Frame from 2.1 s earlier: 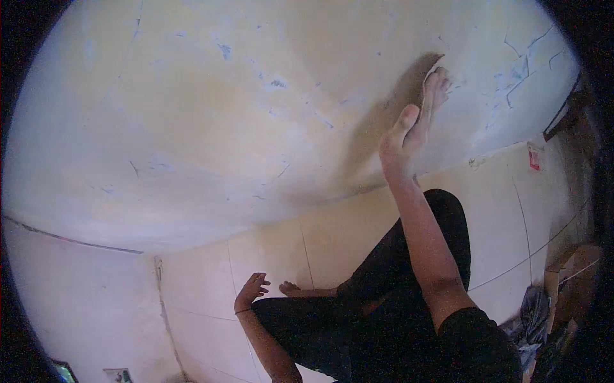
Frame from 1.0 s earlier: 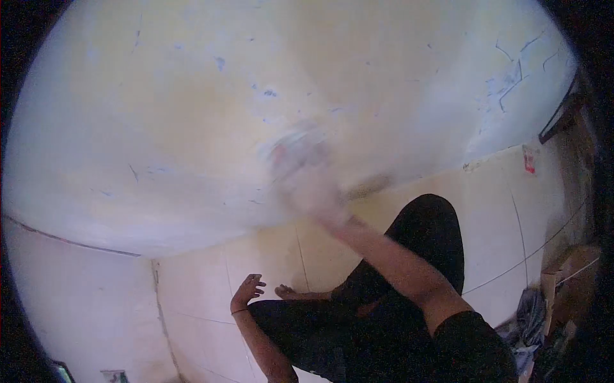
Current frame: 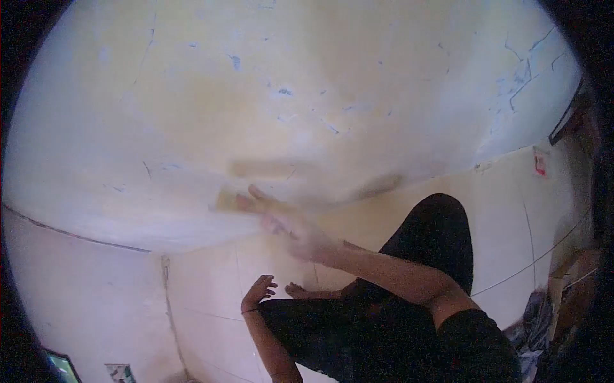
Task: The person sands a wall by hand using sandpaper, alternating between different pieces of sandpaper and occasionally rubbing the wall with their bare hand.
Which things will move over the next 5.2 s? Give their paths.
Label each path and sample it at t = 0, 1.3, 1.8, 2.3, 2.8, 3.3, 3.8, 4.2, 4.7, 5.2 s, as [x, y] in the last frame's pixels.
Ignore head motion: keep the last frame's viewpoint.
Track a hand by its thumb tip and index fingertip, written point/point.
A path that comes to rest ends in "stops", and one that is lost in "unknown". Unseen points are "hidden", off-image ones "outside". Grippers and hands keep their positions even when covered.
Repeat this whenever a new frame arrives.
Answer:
folded piece of sandpaper: [240, 202] [350, 113] [343, 141] [337, 161] [342, 159] [347, 157] [359, 130] [353, 147] [353, 151] [353, 131]
right hand: [266, 227]/[254, 209] [323, 146]/[330, 105] [311, 169]/[327, 131] [313, 187]/[320, 156] [317, 150]/[341, 107] [320, 181]/[334, 149] [319, 157]/[343, 118] [319, 168]/[340, 130] [320, 171]/[334, 139] [312, 165]/[337, 124]

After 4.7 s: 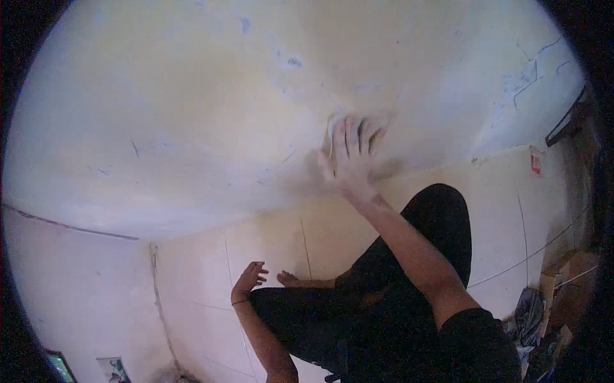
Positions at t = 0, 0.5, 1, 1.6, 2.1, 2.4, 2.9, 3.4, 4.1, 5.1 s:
folded piece of sandpaper: [356, 134] [360, 113] [357, 116] [363, 108] [351, 136] [351, 137] [354, 140] [368, 98] [360, 117] [357, 137]
right hand: [319, 154]/[337, 121] [313, 147]/[343, 104] [313, 147]/[336, 108] [312, 138]/[349, 98] [311, 161]/[334, 126] [311, 158]/[331, 126] [317, 156]/[336, 123] [318, 132]/[350, 90] [318, 141]/[344, 106] [323, 152]/[340, 120]

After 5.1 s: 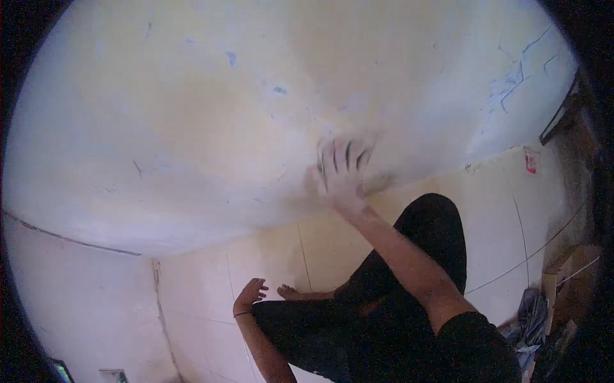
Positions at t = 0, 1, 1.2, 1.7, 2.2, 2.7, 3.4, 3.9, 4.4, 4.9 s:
folded piece of sandpaper: [345, 155] [341, 126] [340, 146] [343, 145] [331, 150] [314, 162] [103, 62] [91, 60] [88, 63] [60, 56]
right hand: [314, 171]/[328, 139] [302, 158]/[323, 121] [306, 169]/[325, 136] [311, 167]/[325, 139] [309, 168]/[323, 136] [316, 189]/[311, 156] [133, 98]/[97, 80] [124, 90]/[82, 80] [120, 92]/[77, 82] [87, 87]/[53, 72]

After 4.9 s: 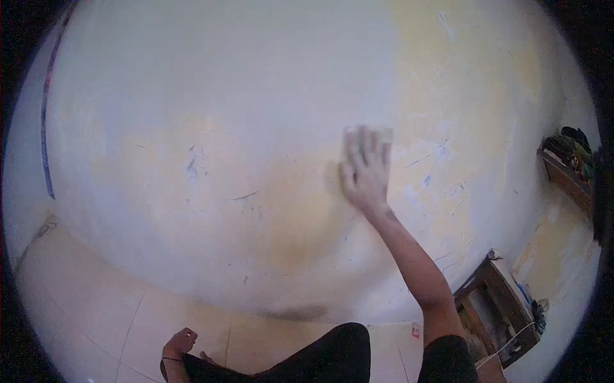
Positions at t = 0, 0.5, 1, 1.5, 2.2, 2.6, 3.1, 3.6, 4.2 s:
folded piece of sandpaper: [367, 148] [389, 147] [353, 244] [355, 260] [367, 258] [363, 260] [364, 259] [379, 255] [349, 260]
right hand: [343, 164]/[352, 133] [356, 163]/[367, 133] [335, 256]/[346, 235] [338, 270]/[351, 253] [350, 262]/[367, 248] [347, 261]/[361, 247] [346, 264]/[363, 252] [354, 256]/[376, 247] [327, 265]/[346, 251]

